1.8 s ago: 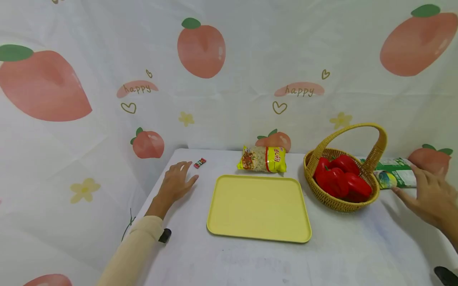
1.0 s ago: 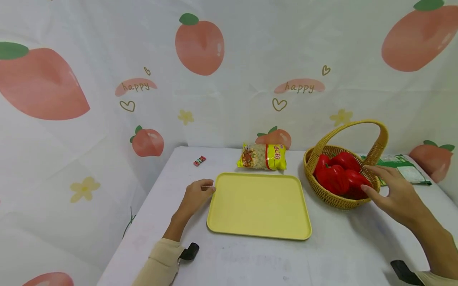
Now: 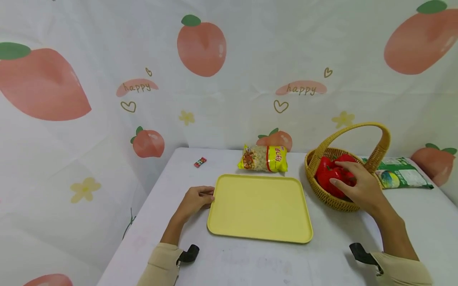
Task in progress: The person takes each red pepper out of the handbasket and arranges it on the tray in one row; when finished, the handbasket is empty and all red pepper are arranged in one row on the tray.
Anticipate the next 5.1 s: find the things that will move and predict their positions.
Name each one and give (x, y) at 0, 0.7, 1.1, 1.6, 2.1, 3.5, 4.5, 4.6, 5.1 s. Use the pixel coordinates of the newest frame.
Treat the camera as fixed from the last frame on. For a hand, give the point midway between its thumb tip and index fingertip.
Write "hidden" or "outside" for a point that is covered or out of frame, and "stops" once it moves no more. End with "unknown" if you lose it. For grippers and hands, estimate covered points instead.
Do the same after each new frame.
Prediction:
red bell pepper: (331, 180) (332, 180) (332, 181) (335, 178) (336, 178) (268, 185) (238, 182) stops
right hand: (333, 172) (333, 175) (333, 174) (339, 173) (341, 174) (268, 184) (239, 180) stops

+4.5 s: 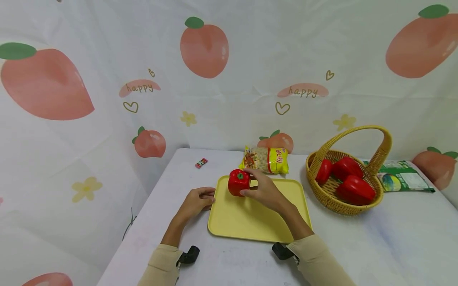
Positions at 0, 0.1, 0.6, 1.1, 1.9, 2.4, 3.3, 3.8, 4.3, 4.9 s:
right hand: (240, 181) (239, 181) (238, 181) (239, 181) (239, 183) (242, 183) (290, 189) (323, 190) (341, 183) (351, 179)

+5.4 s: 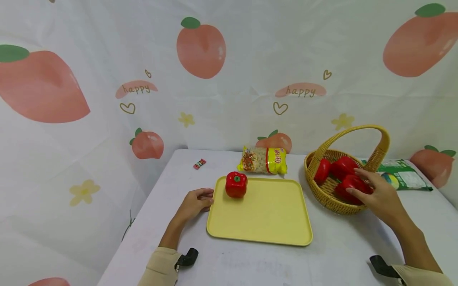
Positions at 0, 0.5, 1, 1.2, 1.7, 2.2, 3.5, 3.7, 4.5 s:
red bell pepper: (354, 189) (353, 189) (352, 188) (352, 188) (350, 182) (350, 180) (323, 180) (309, 180) (277, 180)
right hand: (351, 180) (349, 182) (347, 184) (347, 184) (349, 179) (355, 178) (329, 182) (315, 181) (279, 179)

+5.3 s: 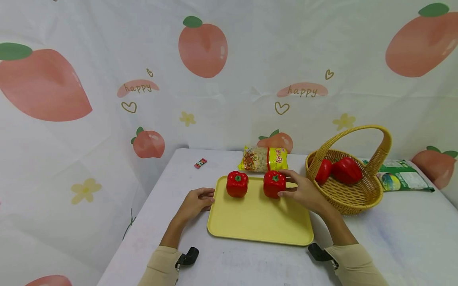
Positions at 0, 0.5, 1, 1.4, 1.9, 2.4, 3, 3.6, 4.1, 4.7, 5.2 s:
right hand: (277, 183) (277, 184) (276, 184) (278, 182) (287, 180) (314, 185) (340, 184) (347, 163) (347, 153) (342, 147) (340, 150)

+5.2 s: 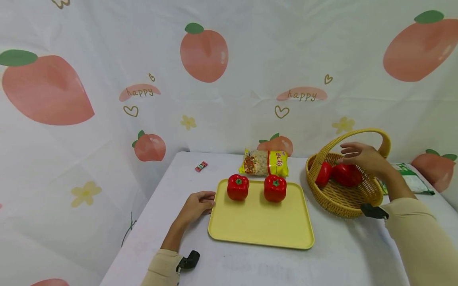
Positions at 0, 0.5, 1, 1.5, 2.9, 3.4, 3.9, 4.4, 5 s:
red bell pepper: (347, 175) (347, 175) (347, 176) (346, 176) (349, 176) (346, 182) (313, 198) (279, 206) (250, 213)
right hand: (339, 153) (339, 159) (339, 165) (340, 167) (352, 173) (352, 182) (317, 200) (282, 208) (252, 214)

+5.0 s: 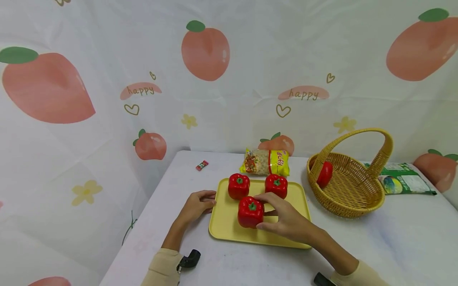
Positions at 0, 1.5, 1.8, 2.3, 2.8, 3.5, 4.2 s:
red bell pepper: (250, 212) (237, 218) stops
right hand: (253, 213) (238, 219) (238, 219) (239, 220) (240, 219) (265, 199) (309, 176)

